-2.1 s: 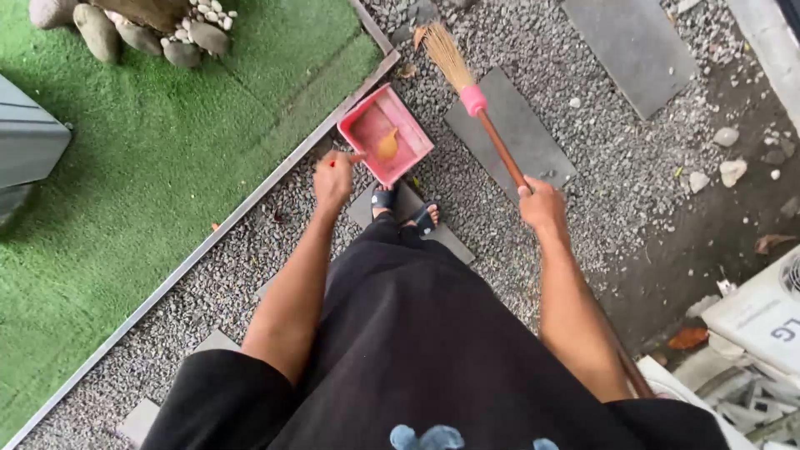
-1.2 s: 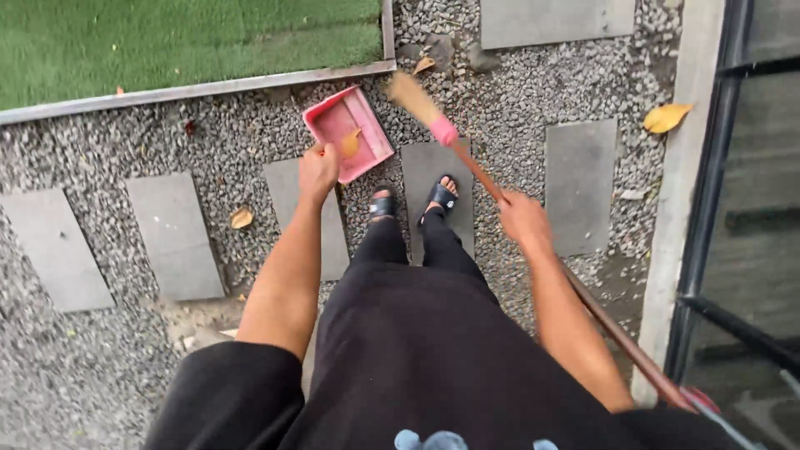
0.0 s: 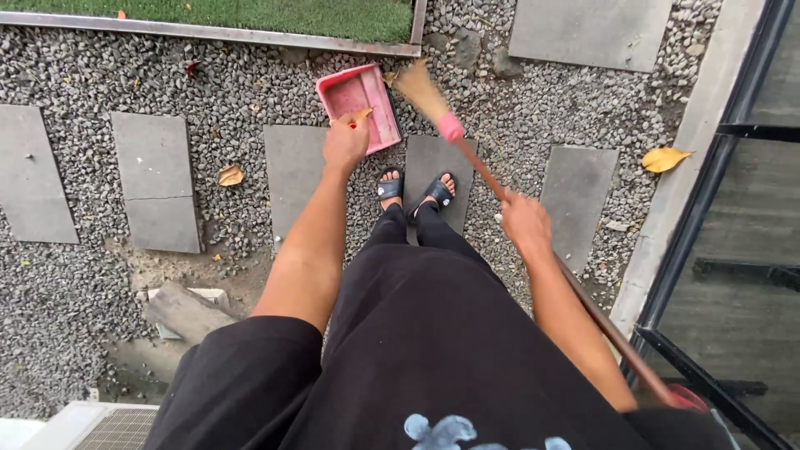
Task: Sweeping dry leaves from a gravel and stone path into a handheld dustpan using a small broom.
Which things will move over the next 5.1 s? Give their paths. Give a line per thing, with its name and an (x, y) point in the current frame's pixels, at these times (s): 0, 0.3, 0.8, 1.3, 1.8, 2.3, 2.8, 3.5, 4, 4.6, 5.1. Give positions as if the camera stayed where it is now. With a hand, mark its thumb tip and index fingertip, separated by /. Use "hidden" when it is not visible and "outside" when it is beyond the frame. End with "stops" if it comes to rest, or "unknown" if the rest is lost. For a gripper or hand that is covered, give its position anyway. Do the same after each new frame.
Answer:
pink dustpan with orange handle: (359, 109) (358, 108) (354, 108) (352, 114) (357, 114) (354, 116) (315, 106) (123, 154) (72, 164) (66, 164) (62, 166)
straw broom with pink collar: (461, 143) (482, 141) (431, 174) (453, 162) (460, 160) (468, 164) (451, 104) (144, 47) (82, 81) (110, 84) (127, 98)
yellow-tan leaf: (361, 116) (359, 115) (357, 119) (355, 122) (359, 121) (355, 129) (329, 113) (138, 158) (85, 168) (81, 171) (75, 172)
narrow brown dry leaf: (432, 62) (432, 62) (432, 62) (410, 87) (393, 107) (384, 103) (331, 61) (172, 118) (156, 126) (152, 127) (148, 127)
small dark brown leaf: (389, 77) (389, 77) (361, 89) (332, 102) (356, 102) (345, 106) (300, 111) (120, 168) (90, 169) (87, 171) (83, 173)
left hand: (362, 120)/(361, 124) (363, 118)/(363, 122) (362, 122)/(361, 126) (362, 125)/(362, 129) (360, 126)/(360, 131) (292, 162)/(303, 166) (266, 266)/(275, 257) (155, 212)/(161, 209) (93, 176)/(113, 176) (93, 172)/(113, 173) (89, 184)/(104, 189)
right hand: (506, 202)/(504, 195) (523, 221)/(523, 208) (494, 244)/(490, 231) (505, 222)/(505, 211) (493, 224)/(495, 212) (526, 246)/(525, 233) (533, 181)/(532, 167) (229, 63)/(234, 52) (138, 57)/(149, 50) (173, 67)/(181, 61) (176, 87)/(187, 84)

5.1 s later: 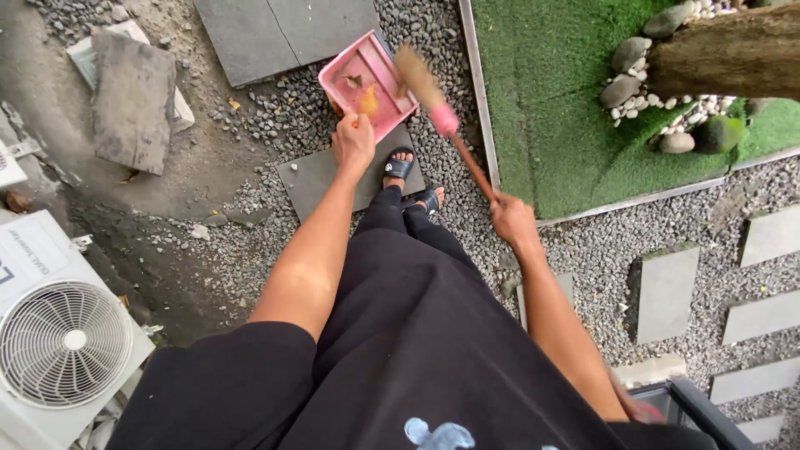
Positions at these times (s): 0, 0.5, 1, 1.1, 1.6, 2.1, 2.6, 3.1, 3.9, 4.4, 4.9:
pink dustpan with orange handle: (369, 87) (363, 89) (299, 120) (294, 127) (281, 159) (269, 187) (248, 195) (235, 196) (483, 55) outside outside
straw broom with pink collar: (455, 138) (478, 132) (459, 173) (439, 180) (425, 175) (354, 232) (348, 244) (361, 231) (568, 165) outside outside
yellow-tan leaf: (368, 103) (362, 99) (299, 128) (295, 135) (283, 167) (270, 195) (248, 205) (233, 203) (481, 69) outside outside
narrow brown dry leaf: (401, 89) (369, 114) (307, 143) (301, 149) (290, 180) (277, 204) (253, 215) (240, 215) (491, 81) outside outside
curled tan dry leaf: (340, 101) (340, 101) (340, 101) (340, 101) (340, 101) (255, 180) (250, 182) (233, 181) (476, 36) outside outside
small dark brown leaf: (354, 81) (344, 88) (282, 117) (276, 123) (263, 156) (245, 176) (228, 194) (211, 194) (453, 69) hidden hidden
left hand: (359, 119)/(362, 136) (318, 141)/(324, 146) (246, 178)/(256, 182) (244, 173)/(254, 177) (224, 188)/(235, 192) (229, 186)/(243, 196) (230, 200)/(233, 220) (199, 211)/(206, 223) (420, 124)/(423, 126) (540, 59)/(543, 71) (604, 14)/(619, 30)
right hand: (489, 206)/(487, 198) (516, 222)/(516, 211) (492, 247)/(492, 237) (479, 255)/(479, 244) (457, 253)/(460, 240) (407, 304)/(403, 288) (388, 309)/(390, 298) (389, 315)/(396, 302) (570, 264)/(573, 256) (753, 93)/(751, 80) outside

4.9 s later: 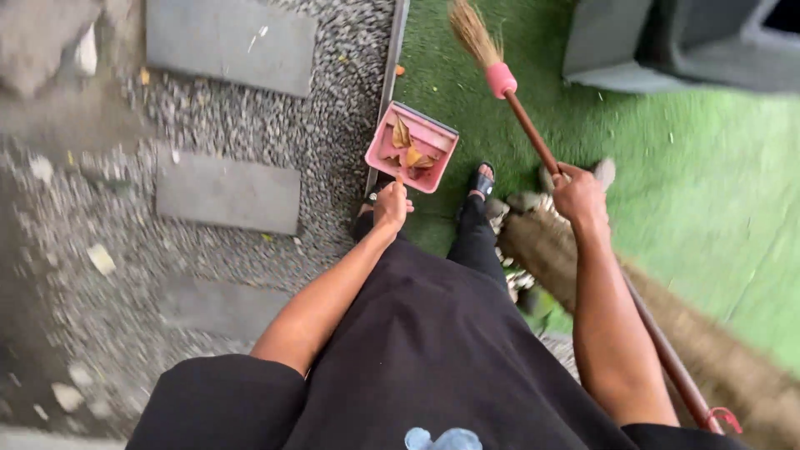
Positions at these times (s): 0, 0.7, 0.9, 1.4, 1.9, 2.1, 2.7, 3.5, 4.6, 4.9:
pink dustpan with orange handle: (412, 148) (445, 155) (448, 155) (449, 158) (454, 160) (457, 161) (462, 163) (324, 85) (236, 296) (264, 380)
straw broom with pink collar: (510, 96) (527, 123) (524, 92) (523, 157) (542, 115) (545, 152) (544, 153) (466, 26) (212, 126) (210, 240)
yellow-tan leaf: (412, 156) (451, 162) (454, 161) (456, 164) (459, 167) (463, 168) (468, 169) (334, 93) (241, 289) (269, 373)
narrow brown dry leaf: (424, 162) (463, 163) (466, 162) (468, 165) (471, 169) (475, 170) (482, 169) (350, 86) hidden hidden
curled tan dry leaf: (400, 132) (430, 150) (432, 149) (434, 155) (436, 161) (439, 161) (444, 162) (303, 92) (246, 307) (273, 387)
tiny orange leaf: (400, 70) (400, 70) (400, 70) (443, 122) (465, 123) hidden hidden hidden hidden hidden
left hand: (398, 183)/(406, 199) (461, 184)/(453, 181) (461, 182)/(456, 180) (459, 185)/(467, 188) (465, 186)/(463, 183) (467, 186)/(467, 184) (462, 197)/(466, 194) (359, 186)/(370, 180) (320, 298)/(317, 280) (327, 357)/(324, 349)
right hand: (554, 177)/(556, 166) (630, 131)/(611, 126) (613, 122)/(597, 113) (633, 166)/(618, 162) (616, 154)/(602, 149) (637, 180)/(628, 172) (643, 190)/(634, 181) (587, 70)/(577, 56) (251, 25)/(251, 23) (222, 167)/(221, 158)

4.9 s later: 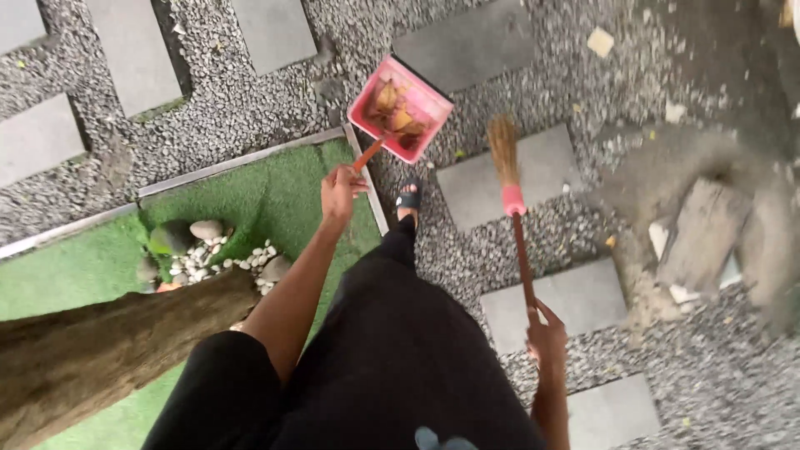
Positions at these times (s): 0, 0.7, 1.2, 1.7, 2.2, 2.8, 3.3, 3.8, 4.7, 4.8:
pink dustpan with orange handle: (400, 109) outside outside outside outside outside outside outside outside outside
straw broom with pink collar: (516, 216) outside outside outside outside outside outside outside outside outside
yellow-tan leaf: (399, 120) outside outside outside hidden hidden hidden hidden hidden hidden
curled tan dry leaf: (386, 96) outside outside outside hidden hidden hidden hidden hidden hidden
left hand: (350, 172)/(358, 177) outside outside outside outside outside outside outside outside outside
right hand: (531, 308)/(534, 303) outside outside outside outside outside outside outside outside outside

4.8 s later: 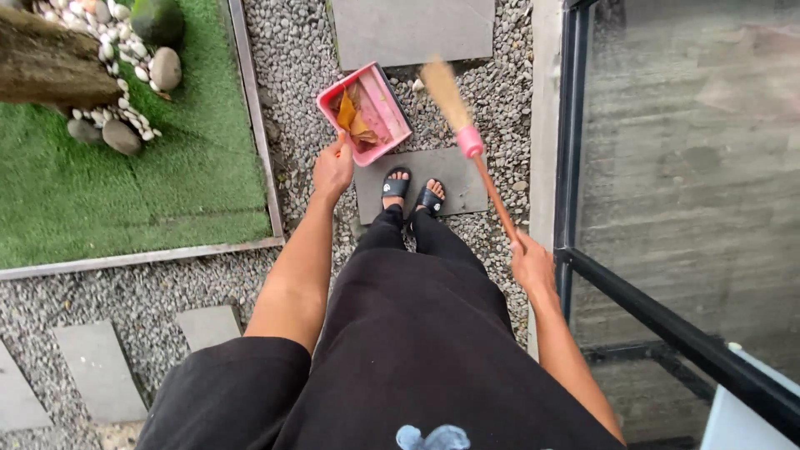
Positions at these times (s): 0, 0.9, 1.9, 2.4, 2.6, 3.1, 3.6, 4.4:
pink dustpan with orange handle: (364, 114) (354, 117) (299, 38) outside outside outside outside outside
straw broom with pink collar: (478, 157) (466, 128) (431, 38) outside outside outside outside outside
large bright yellow leaf: (345, 111) (345, 110) (305, 70) (240, 3) outside outside outside outside
left hand: (344, 146)/(350, 160) (349, 154)/(357, 159) (278, 159)/(286, 161) outside outside outside outside outside
right hand: (515, 240)/(516, 230) (503, 205)/(502, 193) (520, 127)/(518, 114) outside outside outside outside outside

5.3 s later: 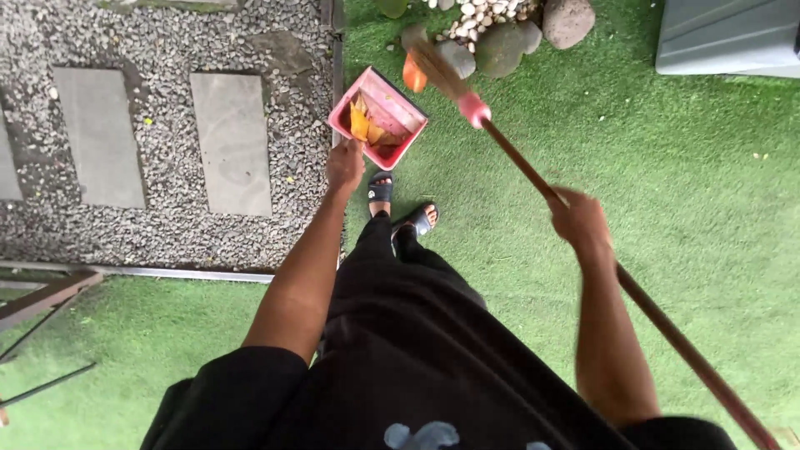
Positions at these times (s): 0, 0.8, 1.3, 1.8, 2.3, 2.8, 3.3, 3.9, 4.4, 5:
pink dustpan with orange handle: (378, 117) (384, 107) (538, 143) (722, 200) (708, 174) (547, 169) (338, 107) outside outside outside
straw broom with pink collar: (486, 124) (471, 189) (582, 248) (703, 282) (728, 249) (671, 185) (475, 86) outside outside outside
large bright yellow leaf: (359, 122) (367, 110) (523, 134) (700, 193) (685, 167) (529, 182) (330, 130) outside outside outside
orange-red leaf: (414, 72) (385, 108) (538, 145) (719, 202) (703, 174) (548, 170) (340, 109) outside outside outside
left hand: (358, 144)/(365, 153) (353, 161)/(361, 167) (440, 199)/(436, 208) (602, 198)/(606, 209) (643, 203)/(643, 218) (508, 254)/(516, 247) (361, 207)/(374, 208) outside/(187, 4) outside outside
right hand: (542, 194)/(544, 191) (503, 286)/(506, 277) (557, 342)/(556, 336) (662, 367)/(658, 356) (739, 350)/(730, 340) (768, 276)/(754, 259) (581, 152)/(576, 142) outside outside outside

